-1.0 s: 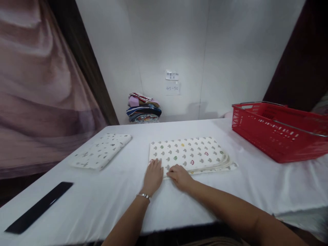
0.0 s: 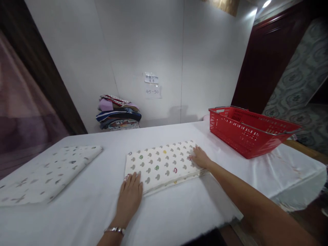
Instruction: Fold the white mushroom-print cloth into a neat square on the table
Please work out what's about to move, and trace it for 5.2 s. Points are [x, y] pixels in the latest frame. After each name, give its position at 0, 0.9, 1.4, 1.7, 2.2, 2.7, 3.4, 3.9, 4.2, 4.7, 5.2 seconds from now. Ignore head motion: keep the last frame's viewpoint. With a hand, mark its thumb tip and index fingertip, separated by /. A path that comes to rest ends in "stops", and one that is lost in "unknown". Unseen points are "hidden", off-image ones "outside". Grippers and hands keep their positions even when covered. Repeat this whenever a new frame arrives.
white mushroom-print cloth: [164, 165] [167, 165] [165, 167] [167, 168] [169, 169] [169, 167] [168, 166] [168, 164] [169, 163] stops
left hand: [140, 185]/[140, 174] [147, 162]/[140, 157] [147, 162]/[140, 157] [146, 161]/[141, 157] [146, 155]/[139, 153] [146, 155]/[139, 152] [146, 155]/[139, 151] [159, 178]/[154, 168] [159, 177]/[154, 167] [165, 182]/[165, 181] [164, 181]/[163, 184]
right hand: [190, 157]/[193, 150] [193, 158]/[196, 152] [182, 147]/[185, 142] unknown

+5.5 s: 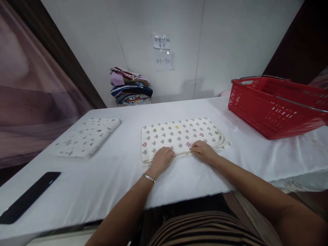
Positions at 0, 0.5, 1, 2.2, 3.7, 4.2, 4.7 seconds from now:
white mushroom-print cloth: [182, 137] [182, 137] [185, 138] [179, 137] [184, 140] [188, 140] [186, 138]
left hand: [175, 156]/[174, 157] [171, 156]/[171, 157] [155, 161]/[154, 159] [151, 162]/[152, 160] [144, 159]/[141, 155] [143, 160]/[141, 153] [165, 154]/[161, 145]
right hand: [192, 151]/[189, 152] [180, 155]/[178, 155] [180, 155]/[176, 155] [188, 152]/[184, 151] [219, 139]/[223, 140] stops

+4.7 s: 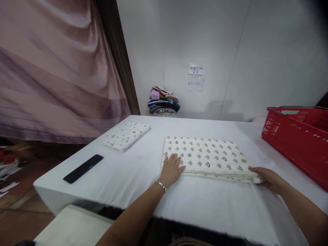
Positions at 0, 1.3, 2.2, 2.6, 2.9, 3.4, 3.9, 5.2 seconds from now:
white mushroom-print cloth: [207, 157] [205, 156] [204, 155] [203, 155] [202, 156] [198, 156] [198, 153] [199, 152]
left hand: [183, 166]/[181, 157] [162, 171]/[162, 173] [183, 168]/[185, 169] [183, 167]/[185, 170] [185, 169]/[184, 173] [217, 176]/[216, 164] [227, 145]/[228, 148] [226, 133]/[221, 135]
right hand: [248, 168]/[249, 171] [248, 168]/[251, 169] [248, 167]/[250, 168] [248, 167]/[250, 168] [247, 167]/[249, 168] [246, 166]/[247, 167] [245, 154]/[246, 155] [219, 143]/[218, 142]

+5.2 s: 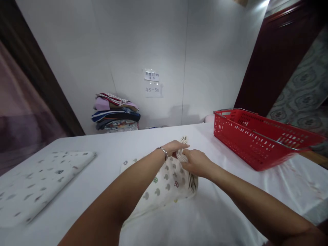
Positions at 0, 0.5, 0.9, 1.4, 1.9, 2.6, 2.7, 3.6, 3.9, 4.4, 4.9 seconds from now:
white mushroom-print cloth: [167, 179] [147, 183] [149, 180] [145, 181] [145, 184] [145, 185] [145, 185] [147, 188] [147, 194] [152, 187] [152, 184]
left hand: [190, 147]/[185, 149] [152, 159]/[152, 156] [138, 175]/[139, 171] [126, 179]/[126, 171] [122, 183]/[121, 175] [125, 189]/[117, 184] [125, 192]/[116, 187] unknown
right hand: [185, 163]/[185, 160] [146, 179]/[145, 172] [125, 206]/[126, 202] [120, 208]/[117, 204] [118, 234]/[103, 221] [175, 205]/[173, 184] [175, 208]/[174, 184] [170, 201]/[173, 178] [159, 241]/[150, 227] [158, 220]/[160, 195] [167, 218]/[164, 205]

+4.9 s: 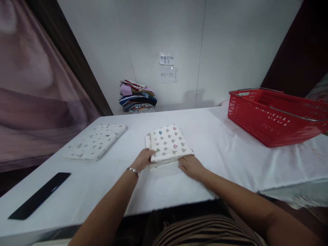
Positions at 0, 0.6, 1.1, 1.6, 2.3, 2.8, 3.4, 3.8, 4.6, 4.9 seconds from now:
white mushroom-print cloth: [169, 145] [166, 145] [168, 150] [169, 149] [169, 151] [168, 149] [167, 147] [167, 146] [189, 142] [189, 142]
right hand: [180, 167]/[178, 159] [180, 160]/[173, 160] [155, 133]/[152, 130] [152, 133]/[150, 133] [151, 136]/[146, 134] [146, 141]/[145, 136] [175, 137]/[181, 131] [175, 143]/[177, 133] [213, 136]/[217, 132] [203, 138]/[207, 132]

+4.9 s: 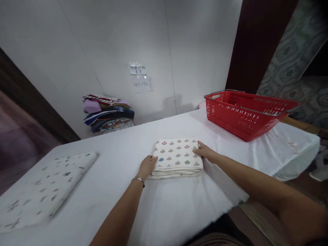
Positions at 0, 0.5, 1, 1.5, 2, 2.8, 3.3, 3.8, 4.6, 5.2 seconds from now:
white mushroom-print cloth: [177, 156] [168, 153] [169, 154] [168, 155] [168, 155] [168, 155] [168, 155] [177, 157] [178, 157] [175, 159]
left hand: [156, 157]/[154, 159] [152, 162]/[148, 165] [155, 164]/[151, 171] unknown
right hand: [191, 149]/[194, 141] [188, 141]/[189, 140] [187, 149]/[190, 148] [187, 149]/[190, 149] [188, 152]/[191, 151] [186, 150]/[186, 146] unknown

